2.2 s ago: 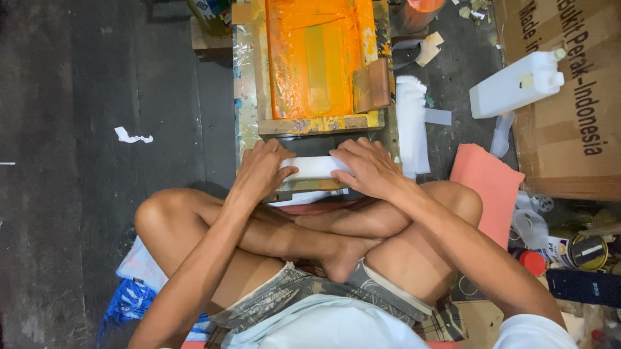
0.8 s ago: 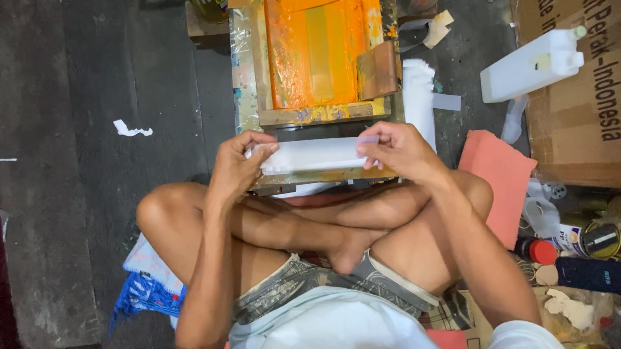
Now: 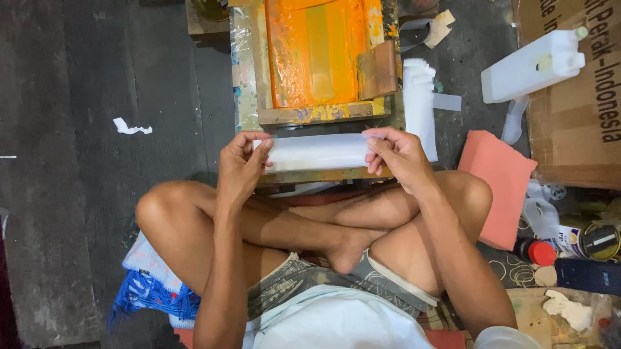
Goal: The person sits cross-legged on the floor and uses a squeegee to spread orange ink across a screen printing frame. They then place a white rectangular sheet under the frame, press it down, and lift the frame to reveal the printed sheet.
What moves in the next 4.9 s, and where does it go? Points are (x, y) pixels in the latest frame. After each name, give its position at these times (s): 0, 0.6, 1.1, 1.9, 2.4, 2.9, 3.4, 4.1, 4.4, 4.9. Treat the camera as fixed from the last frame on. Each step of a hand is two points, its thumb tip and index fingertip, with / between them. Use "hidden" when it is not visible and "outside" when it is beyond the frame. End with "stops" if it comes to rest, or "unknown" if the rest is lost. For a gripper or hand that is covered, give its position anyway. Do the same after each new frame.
translucent white plastic strip: (315, 149) (320, 147) (321, 146) (316, 144) (329, 141) (323, 136) (322, 134) (324, 134) (325, 138) (333, 133)
left hand: (269, 142)/(268, 138) (271, 140)/(270, 138) (270, 142)/(269, 139) (267, 140)/(267, 128) (313, 138)/(315, 135) (289, 136)/(289, 133) (270, 130)/(272, 129) (269, 131)/(276, 127) (328, 138)/(325, 117) (280, 133)/(281, 127)
right hand: (370, 142)/(365, 133) (372, 138)/(366, 128) (372, 137)/(367, 128) (374, 133)/(366, 129) (380, 131)/(374, 124) (374, 129)/(367, 122) (381, 125)/(375, 119) (385, 125)/(378, 119) (374, 128)/(362, 123) (401, 124)/(392, 116)

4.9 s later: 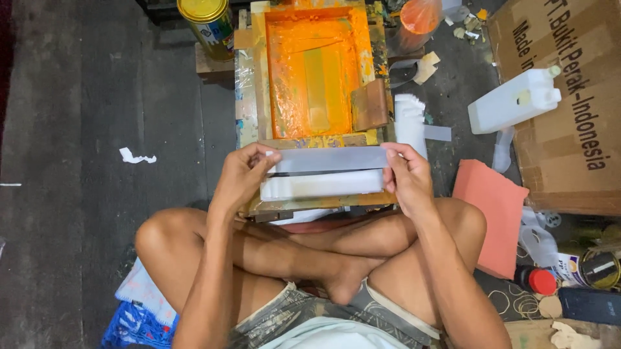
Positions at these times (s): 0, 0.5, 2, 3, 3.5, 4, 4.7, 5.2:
translucent white plastic strip: (328, 160) (327, 162) (316, 142) (364, 190) (328, 147) (320, 113) (314, 110) (316, 124)
wooden screen printing frame with orange ink: (315, 75) (315, 75) (315, 75) (314, 79) (319, 40) (316, 21) (311, 19) (313, 37)
left hand: (278, 160)/(279, 155) (275, 163)/(282, 161) (302, 148)/(315, 151) (271, 158)/(258, 141) (254, 104)/(237, 88) (242, 85)/(227, 61) (241, 83)/(226, 59) (250, 110)/(241, 90)
right hand: (392, 152)/(383, 144) (392, 153)/(384, 146) (341, 177)/(333, 171) (383, 187)/(372, 176) (345, 154)/(340, 143) (322, 160)/(318, 150) (322, 154)/(317, 148) (329, 170)/(319, 161)

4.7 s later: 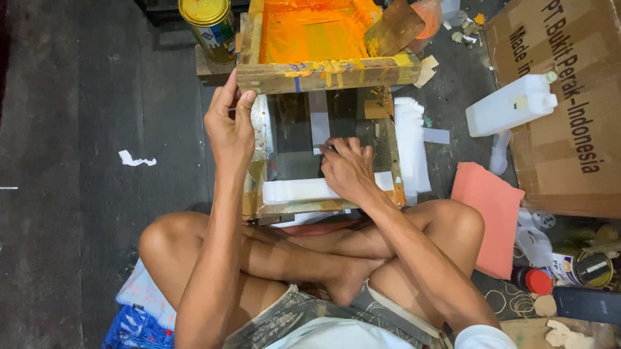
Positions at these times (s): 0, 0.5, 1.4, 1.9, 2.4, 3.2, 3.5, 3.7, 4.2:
translucent white plastic strip: (319, 116) (321, 130) hidden hidden hidden hidden hidden hidden hidden
wooden screen printing frame with orange ink: (318, 27) (319, 44) (318, 78) stops
wooden squeegee: (393, 29) (393, 29) (347, 99) (322, 49) (324, 60) (334, 131) (338, 129) (338, 127) (322, 77)
left hand: (249, 91)/(235, 67) (257, 116)/(248, 97) (298, 116)/(283, 96) (294, 73)/(301, 59) (293, 80)/(300, 70) (303, 141)/(302, 134) (305, 140)/(303, 132) (305, 140)/(303, 131) (302, 104)/(294, 81)
right hand: (327, 160)/(321, 153) (334, 176)/(324, 166) (353, 113)/(349, 101) (338, 68)/(330, 50) (335, 78)/(330, 68) (341, 136)/(337, 123) (343, 135)/(341, 112) (340, 136)/(344, 106) (335, 102)/(341, 66)

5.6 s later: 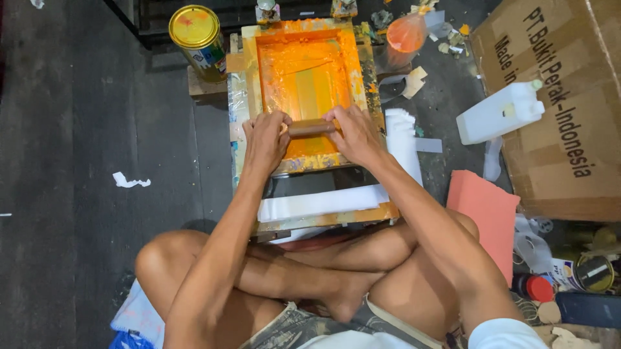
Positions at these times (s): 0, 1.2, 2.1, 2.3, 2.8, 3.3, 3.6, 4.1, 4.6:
wooden squeegee: (311, 129) (315, 141) (312, 142) (313, 142) (313, 140) (307, 102) (306, 86) (307, 118) (310, 142)
left hand: (286, 137)/(287, 126) (300, 149)/(287, 127) (295, 158)/(292, 148) (295, 157)/(292, 147) (297, 156)/(291, 147) (292, 118)/(285, 104) (283, 93)/(285, 84) (285, 125)/(289, 117) (288, 151)/(290, 142)
right hand: (329, 131)/(329, 123) (329, 150)/(330, 132) (327, 150)/(329, 131) (328, 150)/(329, 127) (328, 148)/(330, 127) (322, 112)/(326, 94) (322, 85)/(322, 76) (326, 114)/(326, 111) (328, 146)/(326, 135)

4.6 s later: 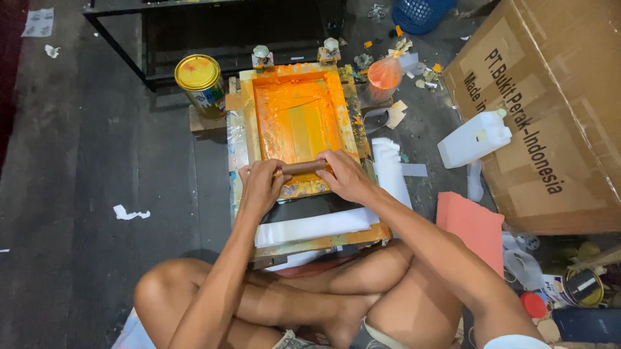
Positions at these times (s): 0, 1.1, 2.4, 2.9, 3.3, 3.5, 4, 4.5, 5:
wooden squeegee: (303, 169) (302, 139) (307, 172) (306, 172) (305, 168) (304, 158) (301, 125) (298, 139) (304, 165)
left hand: (283, 178)/(285, 169) (291, 153)/(283, 142) (287, 184)/(289, 175) (291, 183)/(286, 177) (292, 179)/(286, 171) (292, 170)/(285, 157) (281, 132)/(282, 121) (277, 146)/(281, 135) (291, 176)/(285, 165)
right hand: (319, 172)/(317, 162) (317, 148)/(318, 135) (325, 178)/(324, 168) (324, 177)/(322, 164) (323, 174)/(320, 155) (320, 165)/(319, 142) (314, 126)/(315, 116) (315, 137)/(314, 133) (325, 167)/(320, 150)

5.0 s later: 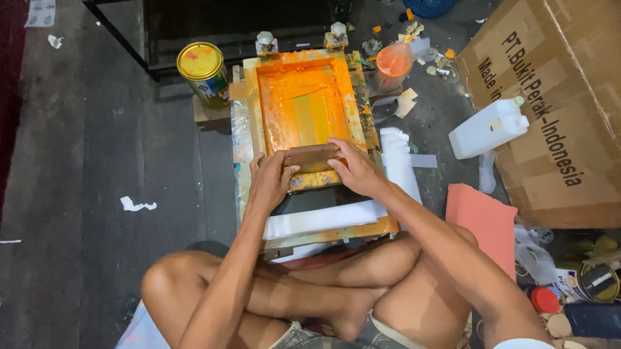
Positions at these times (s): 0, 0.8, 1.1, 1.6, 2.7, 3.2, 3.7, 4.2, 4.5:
wooden squeegee: (310, 158) (309, 140) (305, 111) (302, 116) (312, 157) (310, 139) (308, 109) (307, 124) (310, 148)
left hand: (297, 169)/(291, 157) (297, 154)/(288, 141) (292, 125)/(285, 113) (282, 120)/(284, 111) (299, 169)/(290, 154) (297, 152)/(287, 132) (295, 120)/(287, 108) (286, 133)/(286, 120) (291, 157)/(289, 142)
right hand: (332, 160)/(327, 142) (326, 149)/(329, 121) (321, 122)/(325, 92) (319, 116)/(316, 108) (329, 163)/(331, 146) (325, 150)/(330, 121) (322, 116)/(326, 98) (325, 126)/(322, 114) (330, 153)/(325, 137)

